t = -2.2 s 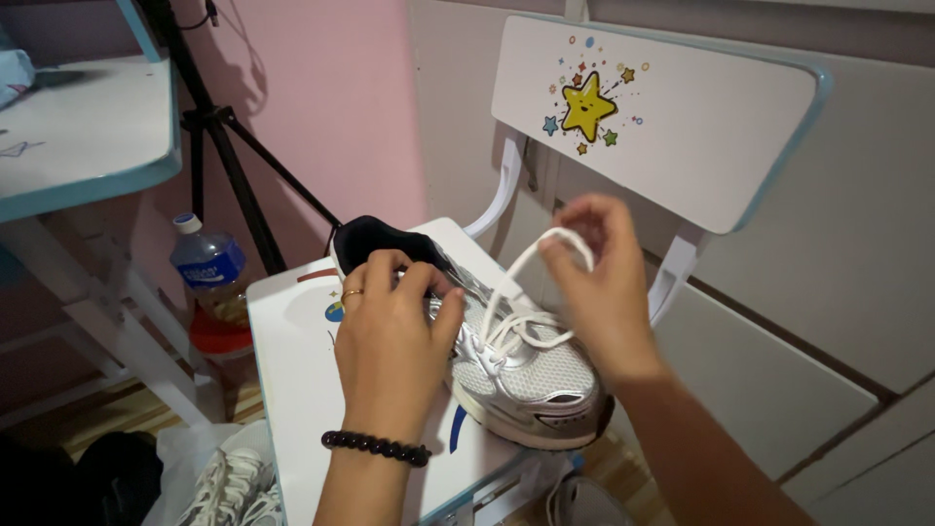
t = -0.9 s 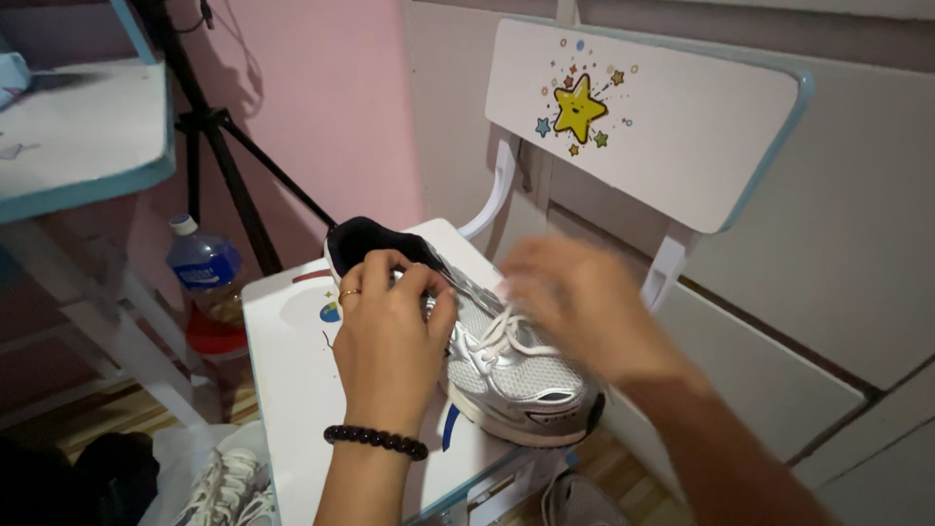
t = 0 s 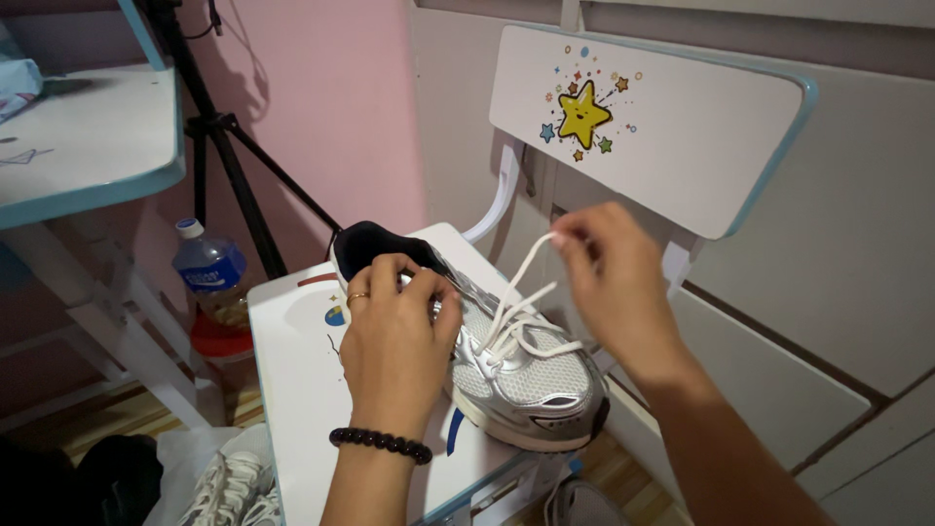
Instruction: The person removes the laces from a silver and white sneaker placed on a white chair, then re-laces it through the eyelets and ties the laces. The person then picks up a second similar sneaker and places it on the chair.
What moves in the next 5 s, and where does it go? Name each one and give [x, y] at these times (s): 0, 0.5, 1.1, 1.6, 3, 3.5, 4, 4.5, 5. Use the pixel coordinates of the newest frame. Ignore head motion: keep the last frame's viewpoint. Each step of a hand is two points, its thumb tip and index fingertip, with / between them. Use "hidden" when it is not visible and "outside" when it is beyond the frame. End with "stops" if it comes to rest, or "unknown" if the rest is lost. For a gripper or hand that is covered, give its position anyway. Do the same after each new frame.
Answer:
silver and white sneaker, partly unlaced: [475, 338] [475, 338] [475, 338] [475, 338] [480, 338] [488, 340] [490, 339] [454, 353] [439, 355]
white shoelace: [523, 300] [482, 346] [505, 310] [476, 349] [535, 338] [527, 347] [532, 312] [549, 293] [544, 315]
left hand: [454, 301]/[445, 298] [453, 302]/[444, 299] [454, 299]/[445, 296] [456, 298]/[445, 298] [456, 293]/[453, 292] [507, 339]/[485, 336] [502, 326]/[486, 324] [386, 278]/[415, 262] [405, 282]/[422, 267]
right hand: [554, 236]/[550, 224] [484, 346]/[481, 337] [520, 262]/[520, 260] [477, 347]/[477, 338] [571, 248]/[568, 225] [530, 338]/[535, 335] [522, 315]/[515, 296] [604, 241]/[611, 236] [434, 374]/[436, 358]

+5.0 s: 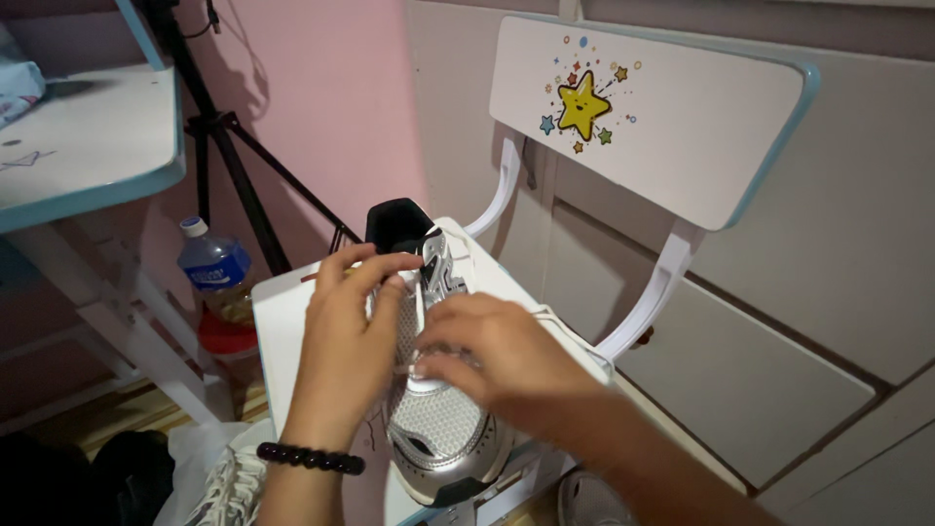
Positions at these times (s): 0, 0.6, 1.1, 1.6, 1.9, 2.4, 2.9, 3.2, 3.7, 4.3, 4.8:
silver and white sneaker, partly unlaced: [430, 354] [434, 350] [442, 338] [432, 341] [423, 335] [407, 324] [389, 339] [296, 301] [273, 303] [292, 339] [225, 335]
white shoelace: [535, 311] [521, 315] [459, 319] [486, 306] [486, 306] [486, 306] [486, 306] [337, 263] [323, 243] [332, 272] [290, 276]
silver and white sneaker, laced and tied: [593, 500] [593, 500] [593, 500] [593, 500] [593, 500] outside [593, 365] [471, 266] [490, 292] [506, 318] [499, 301]
left hand: [395, 279]/[413, 264] [415, 292]/[405, 249] [439, 305]/[357, 264] [412, 301]/[369, 267] [396, 301]/[363, 270] [376, 313]/[359, 279] [343, 329]/[319, 286] [228, 297]/[190, 230] [191, 293]/[156, 219] [207, 332]/[205, 302] [138, 322]/[147, 259]
right hand: [424, 373]/[427, 357] [432, 361]/[436, 358] [479, 340]/[473, 324] [613, 522]/[596, 519] outside/[588, 525] [733, 475]/[656, 463] [630, 224]/[561, 206] [497, 202]/[441, 186] [479, 220]/[457, 216] [471, 316]/[410, 229] [356, 371]/[371, 348]

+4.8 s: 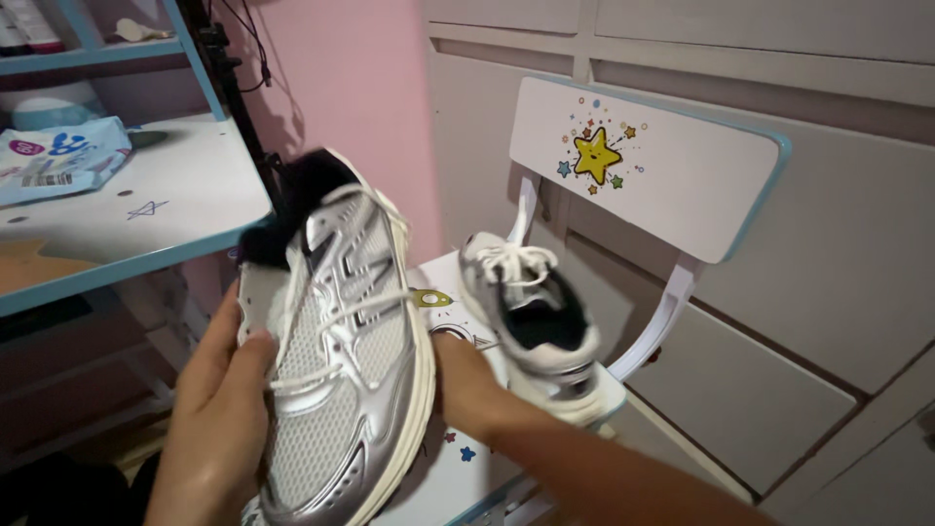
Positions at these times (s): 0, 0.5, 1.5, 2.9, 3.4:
silver and white sneaker, partly unlaced: [339, 343] [274, 302] [358, 361] [407, 376] [385, 337]
white shoelace: [397, 297] [329, 235] [427, 321] [402, 334] [402, 334]
silver and white sneaker, laced and tied: [532, 321] [504, 323] [491, 272] [474, 272] [493, 280]
left hand: [266, 333]/[261, 283] [185, 316]/[177, 245] [287, 336]/[282, 282] [187, 416]/[175, 369] [500, 425]/[494, 378]
right hand: [409, 382]/[417, 362] [488, 405]/[467, 302] [490, 383]/[498, 372] [543, 303]/[545, 241] [543, 323]/[540, 285]

